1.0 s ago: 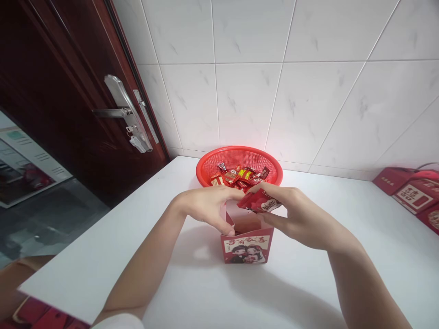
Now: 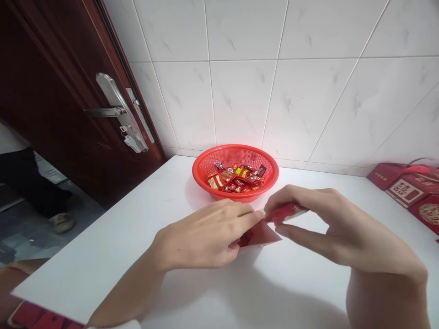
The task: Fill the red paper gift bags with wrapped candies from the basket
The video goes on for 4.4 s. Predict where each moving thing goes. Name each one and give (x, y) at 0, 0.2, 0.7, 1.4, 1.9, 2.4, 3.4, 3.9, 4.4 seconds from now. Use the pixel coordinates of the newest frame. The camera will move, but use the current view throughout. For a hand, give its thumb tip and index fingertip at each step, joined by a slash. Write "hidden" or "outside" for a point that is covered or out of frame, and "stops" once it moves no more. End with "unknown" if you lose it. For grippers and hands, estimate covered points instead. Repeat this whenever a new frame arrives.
red gift bag with bride and groom in white veil: (257, 238) (252, 240) (248, 236) (260, 238) (251, 224) (257, 208) (264, 218) (266, 225) (270, 232)
handful of red wrapped candies: (285, 213) (261, 218) (248, 229) hidden hidden hidden hidden hidden hidden
left hand: (247, 242)/(268, 236) (248, 239)/(257, 241) (255, 240)/(255, 235) (255, 242)/(272, 232) (241, 208)/(261, 199) (247, 181)/(246, 157) (256, 197)/(260, 197) (261, 201)/(258, 199) (264, 216)/(272, 215)
right hand: (276, 223)/(266, 223) (266, 229)/(253, 229) (262, 223)/(249, 226) (271, 229)/(277, 234) (263, 212)/(265, 206) (270, 185)/(261, 181) (272, 193)/(269, 197) (272, 205)/(288, 209) (276, 219)/(269, 216)

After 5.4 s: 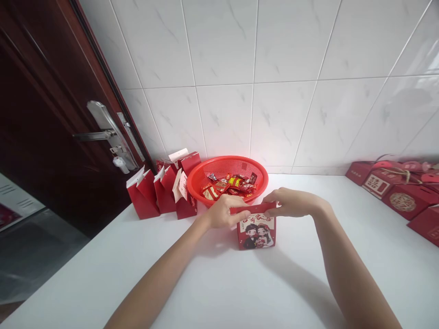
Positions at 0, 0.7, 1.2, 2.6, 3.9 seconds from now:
red gift bag with bride and groom in white veil: (257, 228) (259, 241) (287, 243) (272, 240) (266, 277)
left hand: (253, 213)/(251, 219) (251, 209)/(251, 210) (248, 225)/(240, 231) (259, 236)/(257, 226) (249, 229)/(248, 236)
right hand: (265, 215)/(270, 218) (271, 215)/(265, 217) (293, 209)/(290, 208) (282, 223)/(276, 215) (278, 227)/(274, 225)

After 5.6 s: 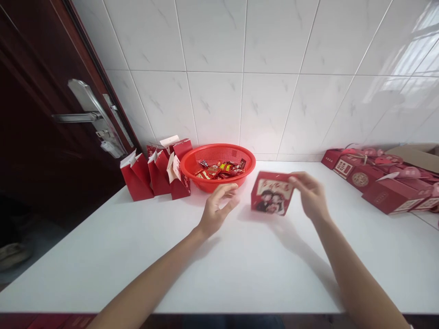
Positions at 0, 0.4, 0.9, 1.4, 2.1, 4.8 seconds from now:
red gift bag with bride and groom in white veil: (272, 195) (295, 195) (325, 195) (357, 196) stops
cream and red gift bag with cartoon couple: (178, 177) (178, 177) (176, 178) (168, 188) (220, 194) (238, 202)
left hand: (237, 197)/(237, 188) (207, 188)/(209, 191) (175, 169)/(175, 165) (144, 166)/(146, 162) (213, 179)/(218, 176) (225, 183)/(226, 180)

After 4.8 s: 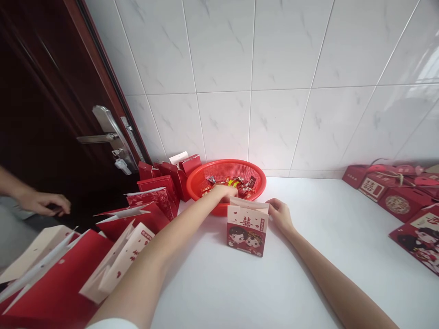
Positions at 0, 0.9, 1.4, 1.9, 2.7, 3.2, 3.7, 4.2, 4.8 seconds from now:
left hand: (233, 204)/(235, 200) (241, 172)/(244, 167) (241, 193)/(245, 190) unknown
right hand: (267, 205)/(265, 207) (240, 173)/(243, 170) (250, 169)/(256, 169) stops

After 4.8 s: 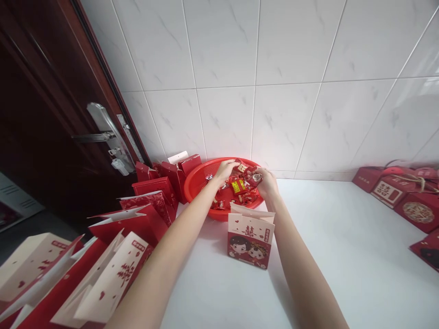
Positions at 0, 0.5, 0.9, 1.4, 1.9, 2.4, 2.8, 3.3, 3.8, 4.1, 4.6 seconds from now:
handful of red and gold wrapped candies: (250, 174) (251, 173) (251, 172) (251, 173) (251, 172) (252, 171) (252, 169) (269, 166) (269, 169) (269, 170) (276, 184)
orange-red wrapped candy: hidden hidden hidden hidden hidden (236, 177) (237, 166) (237, 194) (252, 205) (251, 203) hidden
left hand: (242, 164)/(239, 167) (233, 159)/(233, 167) unknown
right hand: (253, 171)/(258, 169) (252, 168)/(258, 168) (252, 168)/(259, 168) (254, 170)/(259, 168) (252, 168)/(259, 168) (254, 169)/(260, 167) (252, 167)/(260, 165) (273, 160)/(274, 157) (269, 164)/(269, 162) (269, 165)/(269, 162) (274, 182)/(270, 182)

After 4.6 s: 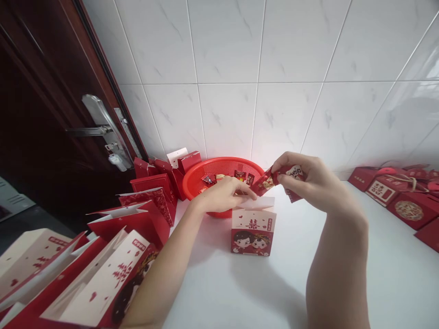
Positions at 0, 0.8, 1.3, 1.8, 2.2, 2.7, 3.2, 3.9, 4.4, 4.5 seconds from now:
cream and red gift bag with cartoon couple: (252, 229) (254, 233) (256, 235) (256, 235) (256, 235) (255, 231) (251, 213) (260, 194) (257, 197) (255, 200)
handful of red and gold wrapped candies: (280, 181) (272, 190) (256, 193) (254, 194) hidden hidden hidden hidden hidden hidden
left hand: (247, 199)/(254, 204) (248, 223)/(257, 201) (248, 222)/(248, 207) (247, 222)/(253, 207) (248, 222)/(256, 205) (255, 212)/(258, 202) (245, 188)/(254, 182) (253, 177)/(246, 156) (250, 170)/(243, 158) (249, 169)/(244, 162)
right hand: (278, 180)/(274, 179) (261, 192)/(259, 193) (249, 200)/(252, 198) (255, 198)/(248, 201) (254, 197)/(245, 200) (261, 174)/(257, 176) (261, 175)/(258, 173) (276, 164)/(276, 165) (275, 165)/(269, 161) (280, 159)/(270, 165)

